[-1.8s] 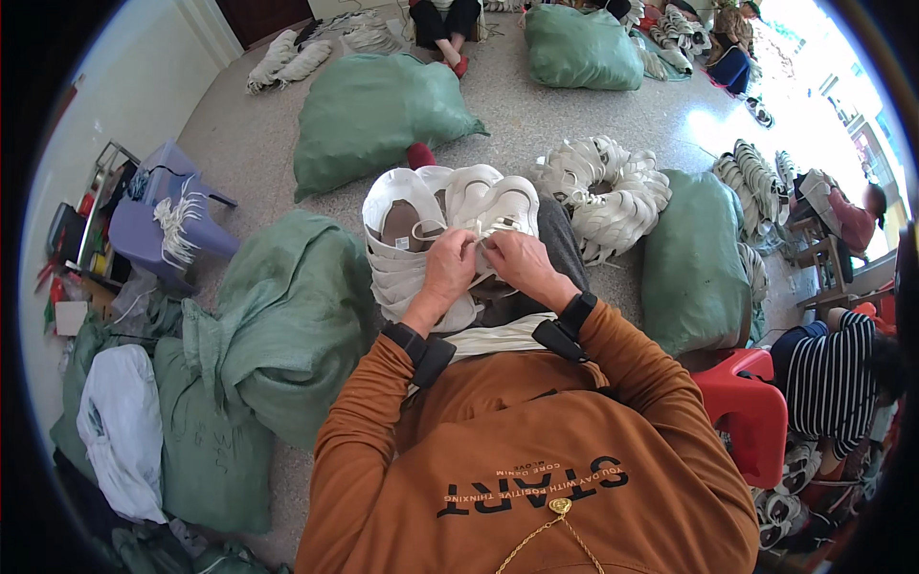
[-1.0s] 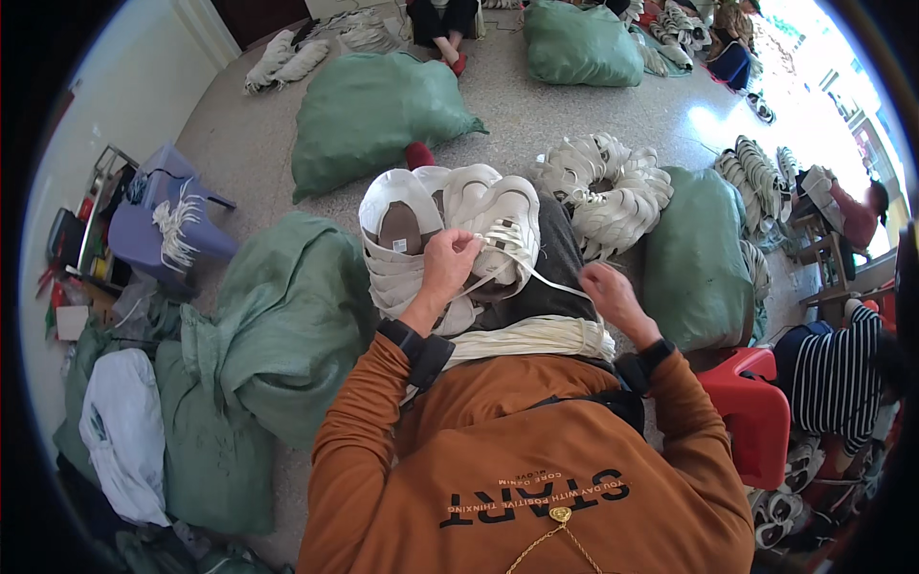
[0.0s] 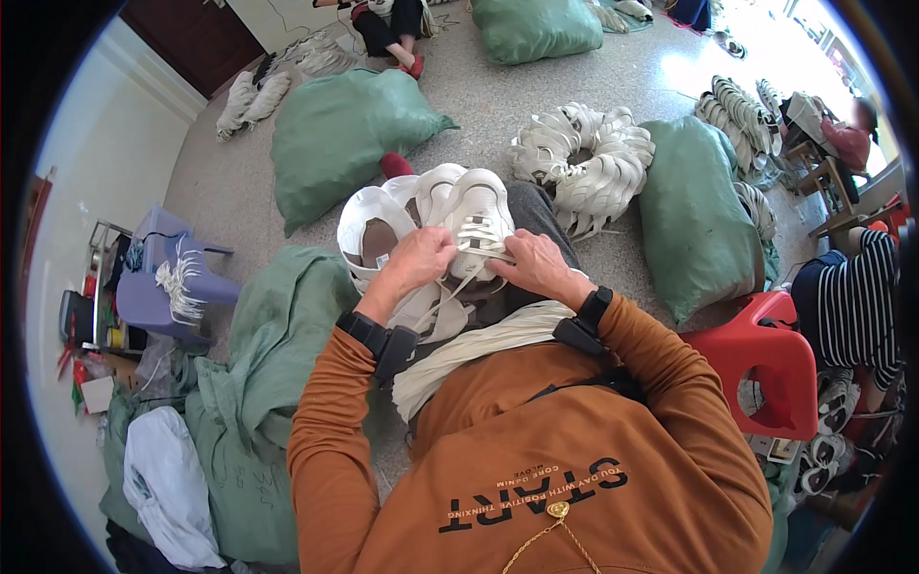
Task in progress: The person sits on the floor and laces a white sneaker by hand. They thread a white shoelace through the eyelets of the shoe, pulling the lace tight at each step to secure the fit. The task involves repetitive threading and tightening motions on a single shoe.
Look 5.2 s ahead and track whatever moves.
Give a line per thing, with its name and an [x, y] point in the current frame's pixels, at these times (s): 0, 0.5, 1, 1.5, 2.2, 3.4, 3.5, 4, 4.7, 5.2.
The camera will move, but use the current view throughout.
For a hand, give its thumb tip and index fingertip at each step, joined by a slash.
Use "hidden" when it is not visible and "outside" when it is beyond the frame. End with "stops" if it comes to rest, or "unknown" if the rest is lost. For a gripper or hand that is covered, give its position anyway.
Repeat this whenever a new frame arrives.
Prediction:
white shoelace: [478, 247] [490, 252] [498, 259] [502, 248] [492, 253] [513, 245] [509, 251] [477, 244] stops
left hand: [460, 248]/[454, 251] [458, 238]/[456, 231] [442, 236]/[441, 229] [477, 276]/[471, 269] [469, 272]/[472, 260] [464, 266]/[469, 258] [459, 276]/[465, 267] [492, 268]/[493, 262] [496, 263]/[499, 262] [485, 264]/[487, 268]
right hand: [492, 265]/[515, 257] [533, 267]/[546, 281] [565, 281]/[573, 286] [609, 221]/[612, 257] [595, 244]/[584, 237] [656, 202]/[643, 211] [630, 230]/[622, 227] [519, 257]/[519, 255] [512, 260]/[515, 258] [507, 268]/[514, 253]

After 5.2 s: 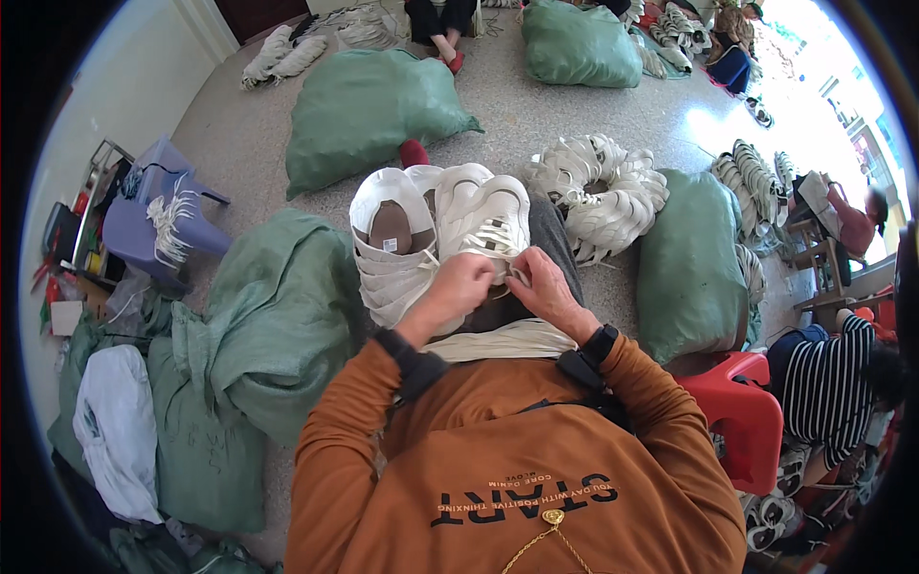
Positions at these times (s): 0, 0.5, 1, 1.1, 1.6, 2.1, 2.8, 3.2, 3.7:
white shoelace: [491, 247] [489, 248] [496, 245] [498, 245] [490, 249] [481, 265] [489, 237] [503, 242] [497, 247]
left hand: [490, 270]/[490, 275] [458, 272]/[455, 267] [480, 257]/[481, 253] [478, 255]/[481, 249] [491, 281]/[489, 278] [434, 309]/[428, 294] [431, 249]/[435, 243] [445, 255]/[447, 252] [465, 251]/[463, 250]
right hand: [510, 279]/[520, 265] [523, 260]/[525, 251] [497, 284]/[518, 277] [498, 282]/[514, 275] [508, 279]/[519, 274] [509, 277]/[521, 259] [534, 221]/[530, 224] [579, 209]/[571, 210] [556, 207]/[550, 209]

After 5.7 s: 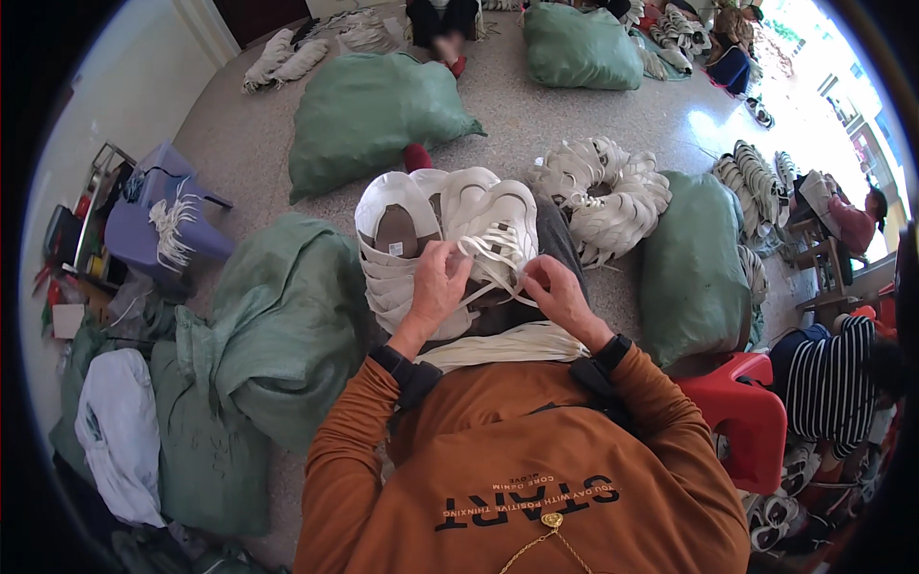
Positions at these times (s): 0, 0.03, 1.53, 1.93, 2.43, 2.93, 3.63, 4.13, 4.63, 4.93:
white sneaker upper: [500, 238] [499, 236] [500, 236] [501, 237] [500, 238] [501, 232] [496, 238] [498, 248] [387, 208] [397, 212]
white shoelace: [491, 255] [490, 254] [497, 254] [493, 251] [494, 258] [493, 255] [506, 247] [460, 255] [455, 253] [452, 252]
left hand: [467, 259]/[458, 246] [468, 262]/[459, 247] [464, 252]/[455, 246] [463, 254]/[455, 253] [469, 295]/[472, 296] [477, 292]/[483, 281] [468, 266]/[468, 262] [400, 225]/[395, 219] [436, 312]/[436, 286] [442, 258]/[445, 242]
right hand: [524, 282]/[527, 276] [523, 279]/[526, 273] [536, 250]/[530, 255] [539, 264]/[533, 267] [530, 291]/[528, 295] [500, 306]/[504, 294] [536, 262]/[538, 246] [509, 275]/[503, 281] [381, 247]/[369, 235] [471, 237]/[456, 218]

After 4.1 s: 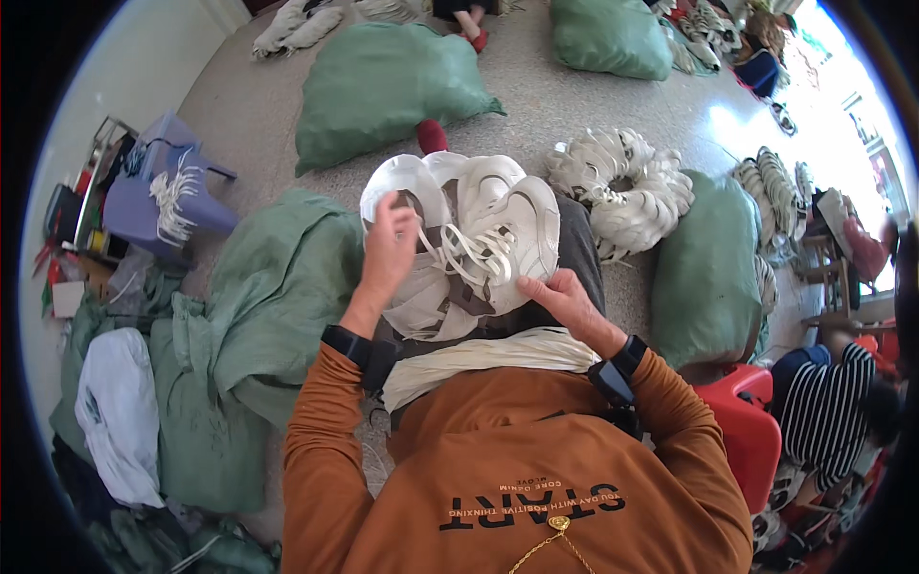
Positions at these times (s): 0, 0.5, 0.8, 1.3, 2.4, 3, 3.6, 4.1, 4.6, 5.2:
white sneaker upper: [514, 244] [398, 197] [408, 201] [395, 207] [417, 199] stops
white sneaker upper: [485, 184] [485, 184] [488, 198] [486, 210] [511, 215] [511, 219] [520, 218] [539, 217] stops
left hand: [411, 216]/[405, 209] [445, 310]/[447, 283] [456, 257]/[459, 242] [438, 290]/[431, 280] [374, 249]/[374, 242] [477, 264]/[464, 231] [502, 306]/[518, 259] [513, 347]/[515, 343] [527, 343]/[530, 341] [470, 273]/[473, 274]
right hand: [525, 278]/[518, 282] [390, 246]/[377, 231] [488, 237]/[473, 216] [487, 241]/[496, 197] [541, 258]/[540, 225] [533, 271]/[539, 235] [544, 333]/[550, 330] [554, 321]/[554, 320] [560, 318]/[555, 315] [559, 324]/[557, 335]

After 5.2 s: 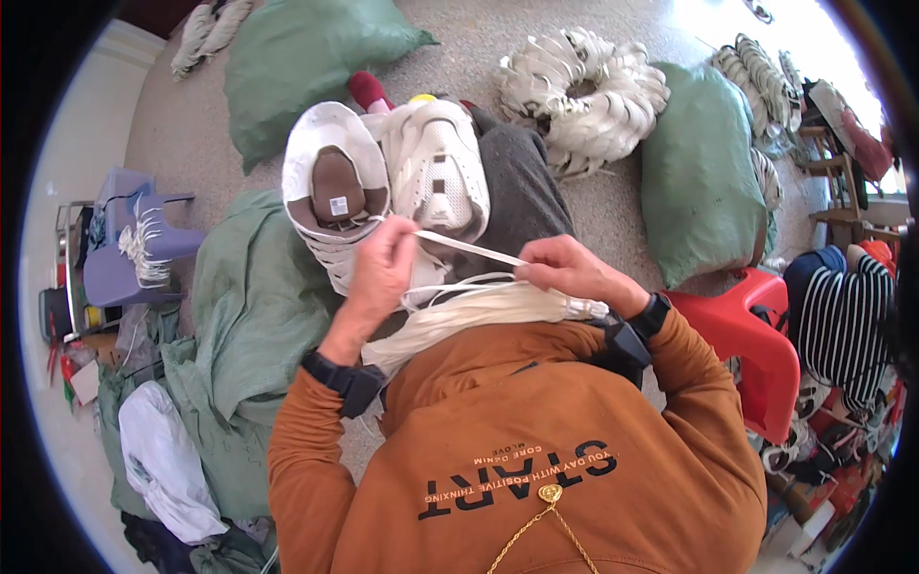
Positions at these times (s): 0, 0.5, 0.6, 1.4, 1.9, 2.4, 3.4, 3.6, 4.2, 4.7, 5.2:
white sneaker upper: [441, 172] [441, 172] [441, 172] [441, 172] [441, 172] [441, 172] [441, 173] [448, 190] [452, 185] stops
white shoelace: [468, 248] [520, 218] [528, 227] [509, 269] [558, 212] [628, 193] [522, 262] [527, 262] [531, 259] [523, 259] [513, 261]
left hand: [411, 238]/[415, 238] [382, 268]/[385, 274] [385, 280]/[388, 288] [407, 320]/[403, 316] [498, 279]/[492, 283] [599, 189]/[604, 210] [472, 198]/[456, 194] [476, 217]/[464, 209] [489, 216]/[479, 199] [479, 221]/[480, 205] [466, 193]/[472, 202]
right hand: [522, 272]/[524, 283] [686, 164]/[687, 194] [710, 160]/[710, 183] [654, 156]/[647, 176] [710, 100]/[695, 113] [737, 99]/[718, 109] [496, 174]/[494, 178] [496, 180]/[496, 187] [485, 188]/[492, 182] stops

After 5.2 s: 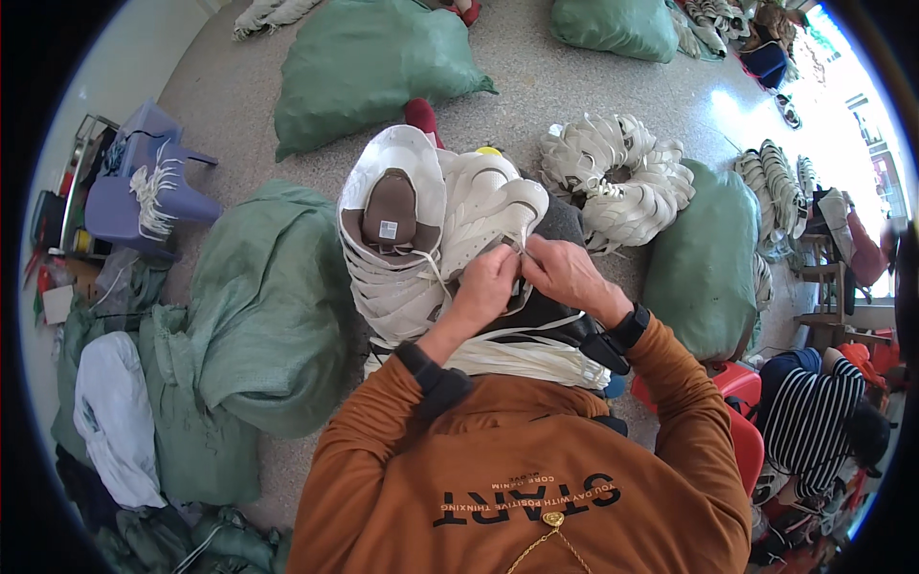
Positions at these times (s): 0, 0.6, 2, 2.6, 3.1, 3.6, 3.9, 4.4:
white shoelace: [538, 324] [570, 246] [583, 271] [541, 254] [551, 238] [554, 252] [545, 252] [554, 246]
left hand: [515, 254]/[515, 263] [511, 304]/[524, 302] [501, 300]/[501, 311] [502, 278]/[500, 278] [493, 264]/[492, 256] [492, 212]/[477, 200] [490, 220]/[494, 205] [487, 257]/[509, 229]
right hand: [528, 258]/[536, 253] [620, 224]/[607, 209] [634, 269]/[625, 271] [531, 286]/[527, 280] [521, 256]/[519, 255] [502, 292]/[502, 284] [516, 293]/[513, 285] [536, 257]/[526, 260]

